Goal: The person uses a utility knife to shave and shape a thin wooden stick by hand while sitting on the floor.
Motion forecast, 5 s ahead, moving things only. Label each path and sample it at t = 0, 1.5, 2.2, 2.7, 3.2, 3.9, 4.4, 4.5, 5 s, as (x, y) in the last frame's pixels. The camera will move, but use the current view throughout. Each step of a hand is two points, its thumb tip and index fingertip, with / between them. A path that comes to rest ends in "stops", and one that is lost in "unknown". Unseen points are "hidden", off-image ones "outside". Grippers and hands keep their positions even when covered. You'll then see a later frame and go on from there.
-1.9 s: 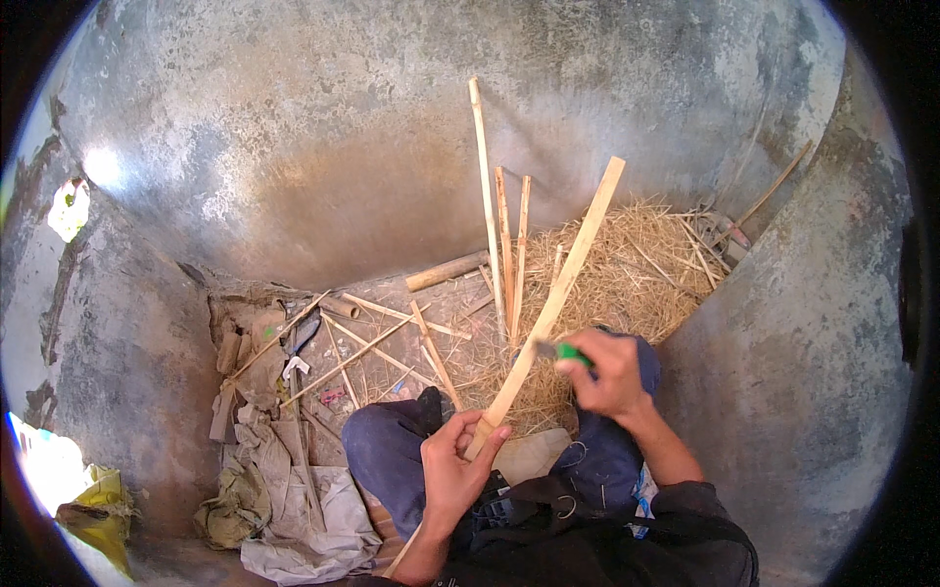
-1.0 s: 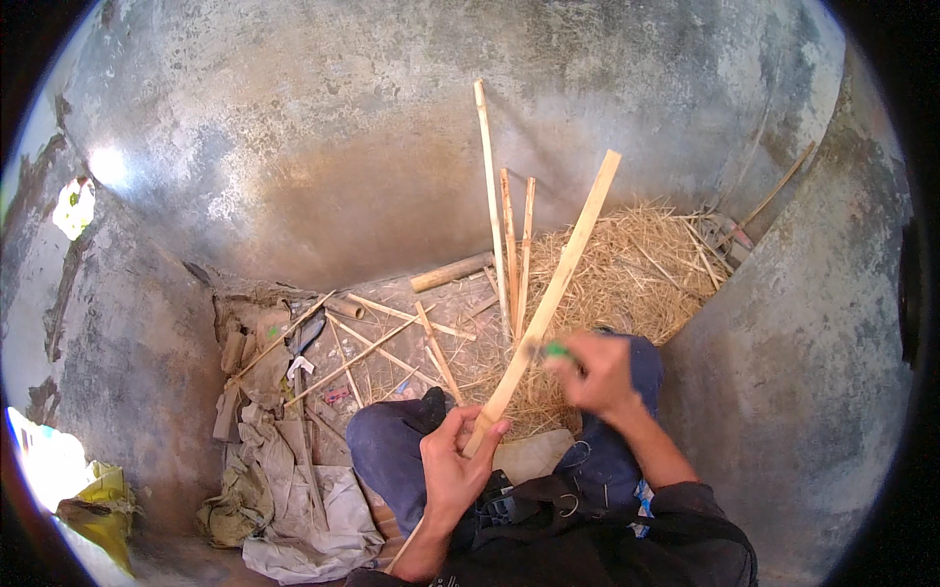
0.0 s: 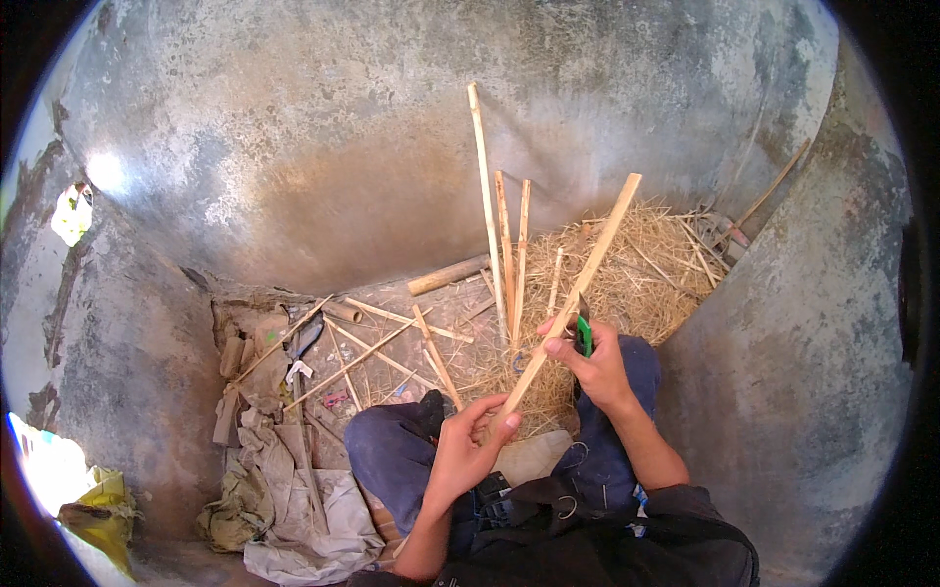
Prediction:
flat wooden stick: (560, 323) (554, 302) (550, 359) (550, 320) (558, 333) (561, 313) (528, 364) (525, 352) (540, 316)
green utility knife: (583, 333) (542, 381) (659, 239) (563, 356) (578, 349) (552, 372) (667, 237) (641, 268) (535, 378)
left hand: (512, 413)/(512, 398) (514, 401)/(513, 393) (501, 446)/(504, 441) (510, 407)/(512, 403) (529, 392)/(525, 387) (527, 385)/(518, 390) (496, 429)/(498, 432) (494, 419)/(500, 425) (513, 394)/(507, 388)
right hand: (548, 343)/(542, 329) (528, 395)/(540, 373) (645, 239)/(642, 243) (546, 365)/(546, 344) (555, 357)/(552, 346) (540, 384)/(555, 362) (660, 242)/(658, 245) (633, 274)/(634, 275) (526, 390)/(537, 372)

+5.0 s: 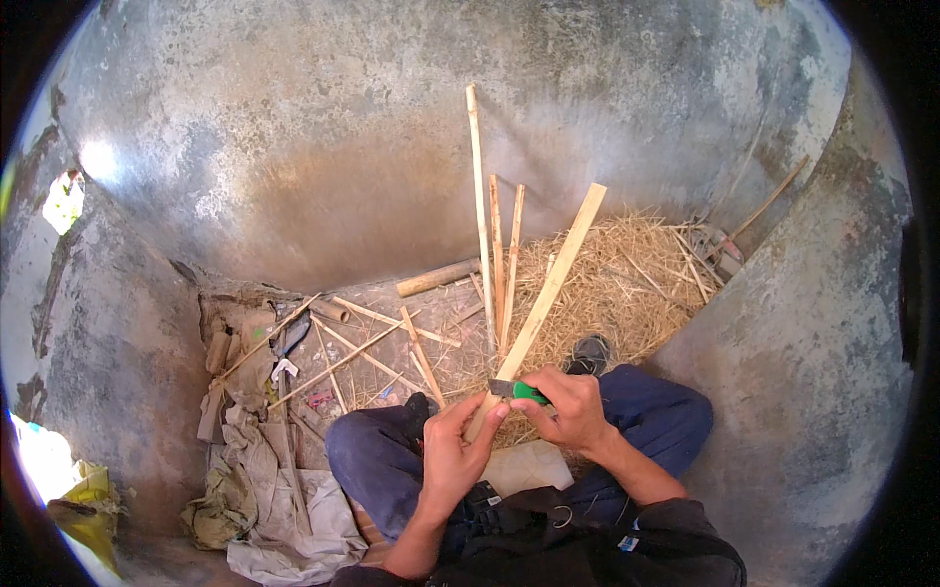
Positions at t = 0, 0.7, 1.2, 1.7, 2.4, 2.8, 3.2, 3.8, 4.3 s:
flat wooden stick: (530, 327) (526, 369) (527, 332) (537, 322) (495, 361) (523, 326) (533, 317) (535, 336) (535, 336)
green utility knife: (523, 390) (608, 288) (548, 367) (531, 383) (606, 288) (549, 365) (538, 383) (578, 329) (542, 384)
left hand: (501, 406)/(494, 400) (496, 435)/(490, 432) (490, 414)/(499, 421) (502, 406)/(499, 404) (462, 433)/(481, 447) (479, 402)/(507, 425) (491, 402)/(517, 414) (495, 419)/(503, 438) (492, 419)/(500, 436)
right hand: (514, 403)/(526, 384) (598, 293)/(604, 288) (540, 372)/(550, 357) (519, 393)/(532, 375) (603, 290)/(603, 289) (538, 375)/(549, 356) (530, 395)/(538, 371) (572, 335)/(584, 321) (536, 392)/(546, 373)

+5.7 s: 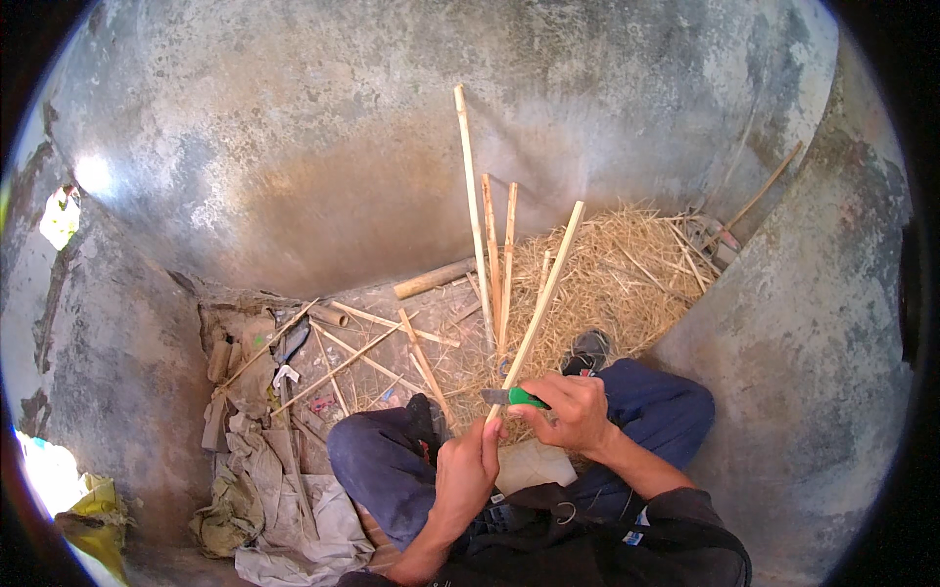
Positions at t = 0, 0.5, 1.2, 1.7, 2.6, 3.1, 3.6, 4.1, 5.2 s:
flat wooden stick: (530, 335) (513, 380) (521, 345) (527, 347) (514, 348) (516, 345) (522, 338) (524, 339) (542, 334)
green utility knife: (519, 396) (635, 272) (550, 367) (543, 375) (585, 396) (588, 402) (586, 404) (587, 404) (542, 393)
left hand: (496, 423)/(497, 434) (481, 453)/(484, 466) (483, 429)/(499, 439) (485, 429)/(505, 445) (494, 421)/(509, 431) (494, 425)/(511, 432) (494, 430)/(516, 429) (497, 429)/(519, 434) (503, 424)/(513, 425)
right hand: (511, 409)/(524, 389) (623, 276)/(627, 273) (538, 377)/(547, 354) (531, 384)/(542, 362) (574, 395)/(579, 401) (577, 386)/(575, 397) (576, 390)/(578, 404) (575, 389)/(576, 404) (537, 404)/(545, 381)

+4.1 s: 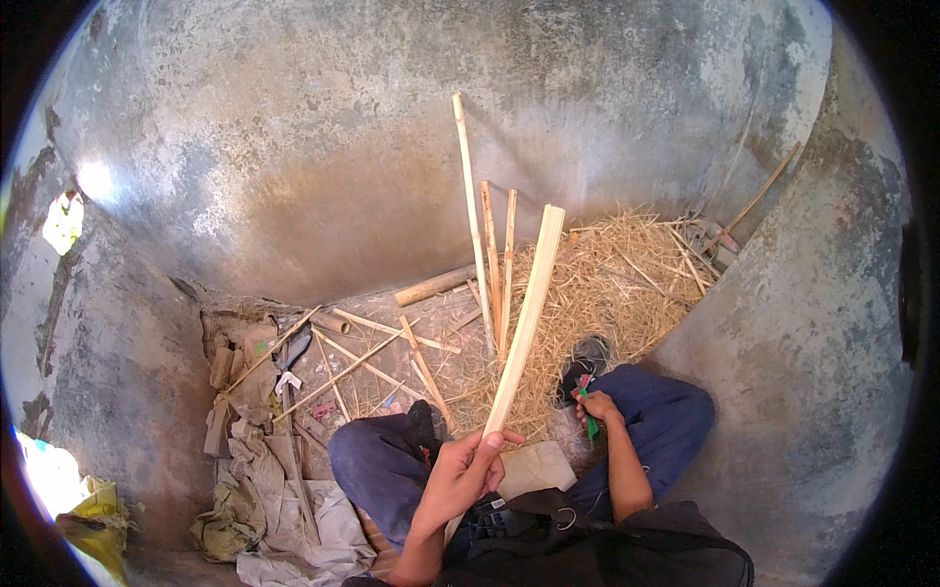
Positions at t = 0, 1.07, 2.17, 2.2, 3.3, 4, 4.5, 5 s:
flat wooden stick: (521, 345) (540, 340) (517, 360) (517, 364) (501, 386) (531, 339) (540, 380) (522, 347)
green utility knife: (587, 409) (540, 399) (563, 333) (568, 321) (602, 306) (523, 398) (629, 277) (528, 387)
left hand: (496, 434)/(518, 439) (502, 429)/(511, 430) (480, 434)/(489, 429) (479, 437)/(488, 432) (473, 436)/(469, 420) (500, 422)/(493, 409) (499, 453)/(494, 437) (495, 429)/(490, 410)
right hand: (576, 395)/(577, 409) (535, 409)/(543, 387) (550, 347)/(561, 331) (556, 338)/(567, 323) (597, 309)/(601, 305) (516, 411)/(527, 390) (613, 292)/(618, 287) (520, 399)/(528, 380)

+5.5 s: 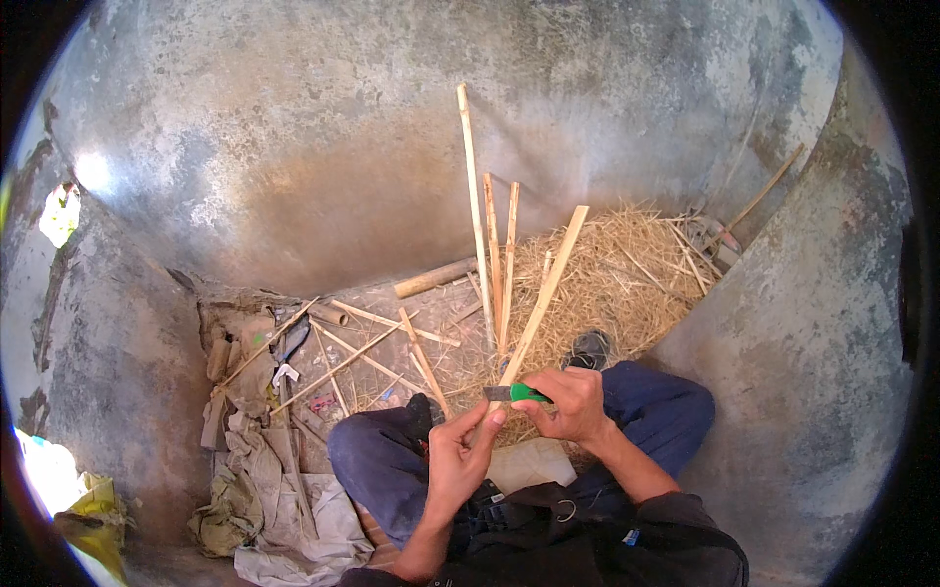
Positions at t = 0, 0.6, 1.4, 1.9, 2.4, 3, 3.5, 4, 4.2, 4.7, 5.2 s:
flat wooden stick: (530, 330) (523, 381) (536, 339) (519, 396) (519, 364) (522, 388) (531, 346) (529, 398) (511, 368) (527, 347) (509, 368)
green utility knife: (520, 393) (627, 283) (526, 393) (642, 264) (526, 398) (631, 288) (520, 404) (630, 276) (568, 350) (522, 392) (538, 382)
left hand: (495, 414)/(496, 405) (484, 454)/(482, 440) (500, 421)/(495, 404) (479, 464)/(480, 459) (497, 429)/(483, 414) (487, 457)/(484, 449) (497, 426)/(496, 414) (489, 463)/(495, 455) (475, 443)/(492, 442) (493, 428)/(496, 418) (486, 439)/(479, 431)
right hand: (513, 402)/(524, 384) (624, 285)/(628, 282) (519, 404)/(530, 387) (632, 275)/(635, 275) (516, 412)/(526, 393) (616, 299)/(618, 296) (513, 416)/(523, 397) (612, 289)/(614, 288) (562, 355)/(569, 346) (524, 392)/(536, 375) (532, 387)/(540, 373)

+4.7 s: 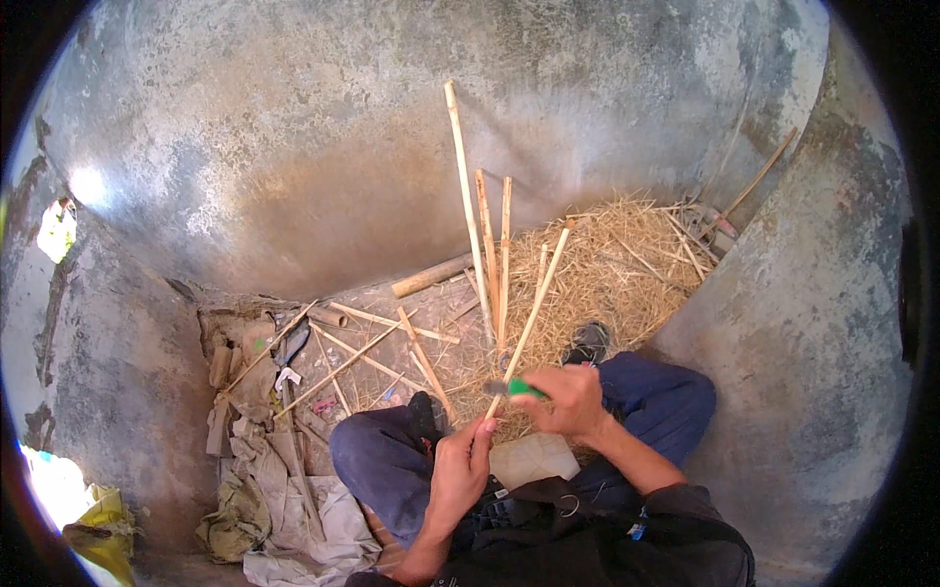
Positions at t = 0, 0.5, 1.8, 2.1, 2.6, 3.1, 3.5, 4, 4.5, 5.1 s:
flat wooden stick: (521, 342) (505, 363) (517, 350) (517, 387) (521, 353) (508, 348) (511, 385) (501, 345) (532, 334) (516, 370)
green utility knife: (519, 387) (535, 376) (526, 377) (631, 255) (522, 382) (513, 385) (636, 247) (568, 332) (577, 341) (570, 338)
left hand: (491, 424)/(494, 414) (484, 436)/(477, 427) (496, 425)/(488, 413) (481, 459)/(494, 460) (489, 419)/(487, 412) (487, 419)/(472, 405) (472, 455)/(473, 449) (468, 410)/(488, 397) (495, 419)/(496, 388) (504, 405)/(491, 395)
right hand: (520, 387)/(532, 370) (528, 382)/(536, 367) (527, 377)/(537, 358) (624, 263)/(621, 273) (513, 395)/(523, 378) (506, 396)/(518, 377) (628, 254)/(627, 257) (566, 340)/(563, 334) (552, 360)/(548, 331) (536, 353)/(537, 334)

